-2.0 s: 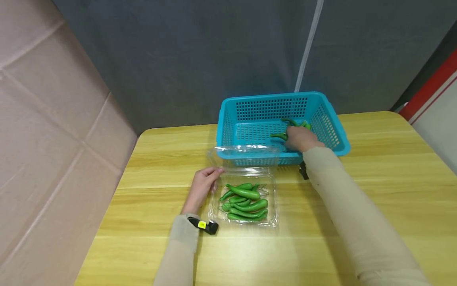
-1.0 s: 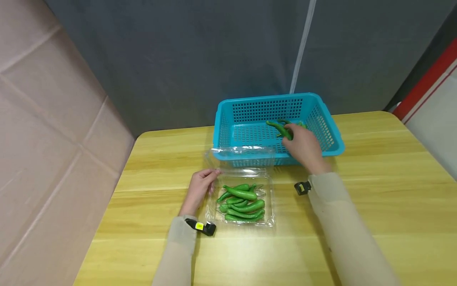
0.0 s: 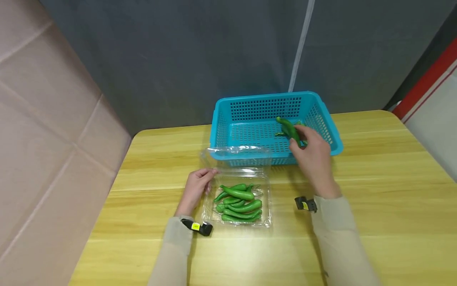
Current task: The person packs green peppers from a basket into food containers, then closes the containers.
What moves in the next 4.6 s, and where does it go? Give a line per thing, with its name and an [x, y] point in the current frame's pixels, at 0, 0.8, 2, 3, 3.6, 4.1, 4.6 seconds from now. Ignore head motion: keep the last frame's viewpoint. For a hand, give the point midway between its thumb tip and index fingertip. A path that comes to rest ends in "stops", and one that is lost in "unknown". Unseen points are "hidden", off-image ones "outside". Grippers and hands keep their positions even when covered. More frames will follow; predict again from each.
curved green pepper: [291, 130] [293, 137] [262, 162] [240, 176] [236, 183] [235, 185] [234, 187]
right hand: [295, 132] [296, 140] [265, 167] [243, 180] [238, 187] stops

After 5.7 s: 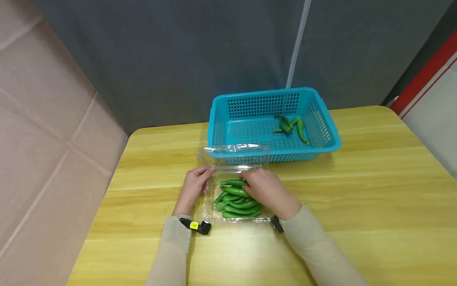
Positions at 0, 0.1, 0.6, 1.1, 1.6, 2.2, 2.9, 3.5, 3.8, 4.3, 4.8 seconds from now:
right hand: [243, 185] [243, 186] [245, 185] [244, 185] [239, 182] [249, 177] [273, 165] [283, 150] [289, 140] [292, 139] [300, 138]

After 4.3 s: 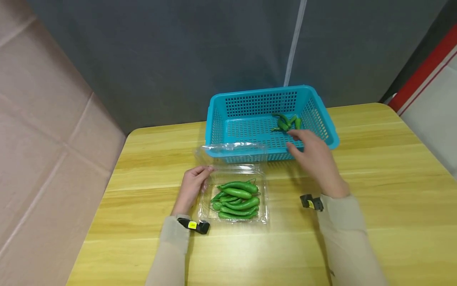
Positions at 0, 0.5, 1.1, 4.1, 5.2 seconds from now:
plump light green pepper: [298, 125] [298, 125] [298, 125] [284, 139] [288, 129]
right hand: [289, 138] [297, 137] [297, 131] [295, 145] [301, 139]

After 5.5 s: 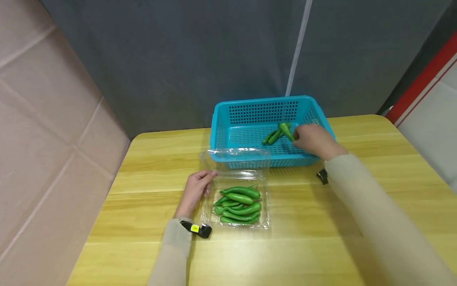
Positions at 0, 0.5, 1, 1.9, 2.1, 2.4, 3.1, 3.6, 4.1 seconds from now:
plump light green pepper: [287, 133] [279, 129] [279, 132] [258, 166] [250, 178] [243, 185] [237, 195] [234, 200] [235, 202]
right hand: [296, 142] [287, 141] [284, 146] [265, 179] [257, 190] [252, 196] [247, 204] [244, 207] [244, 207]

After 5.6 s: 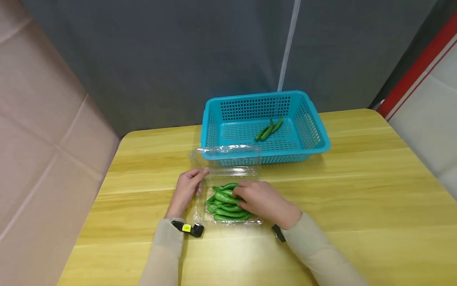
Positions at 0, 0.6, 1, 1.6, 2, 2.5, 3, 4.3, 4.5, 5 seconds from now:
right hand: [236, 203] [236, 202] [235, 201] [235, 198] [238, 194] [253, 183] [269, 164] [278, 143] [276, 141] [269, 138]

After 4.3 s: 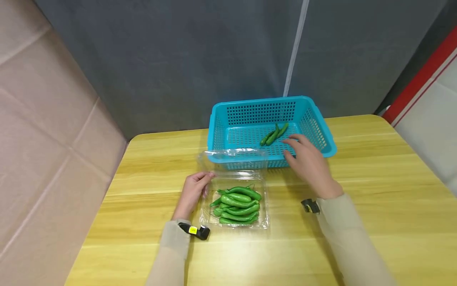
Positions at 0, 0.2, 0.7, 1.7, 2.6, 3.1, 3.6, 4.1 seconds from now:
small dark green peppers: [269, 138] [269, 138] [269, 138] [268, 142] [272, 144] [272, 141] [271, 136] [271, 129]
right hand: [284, 146] [282, 144] [275, 142] [271, 146] [278, 148] [278, 143] [276, 137] [274, 134]

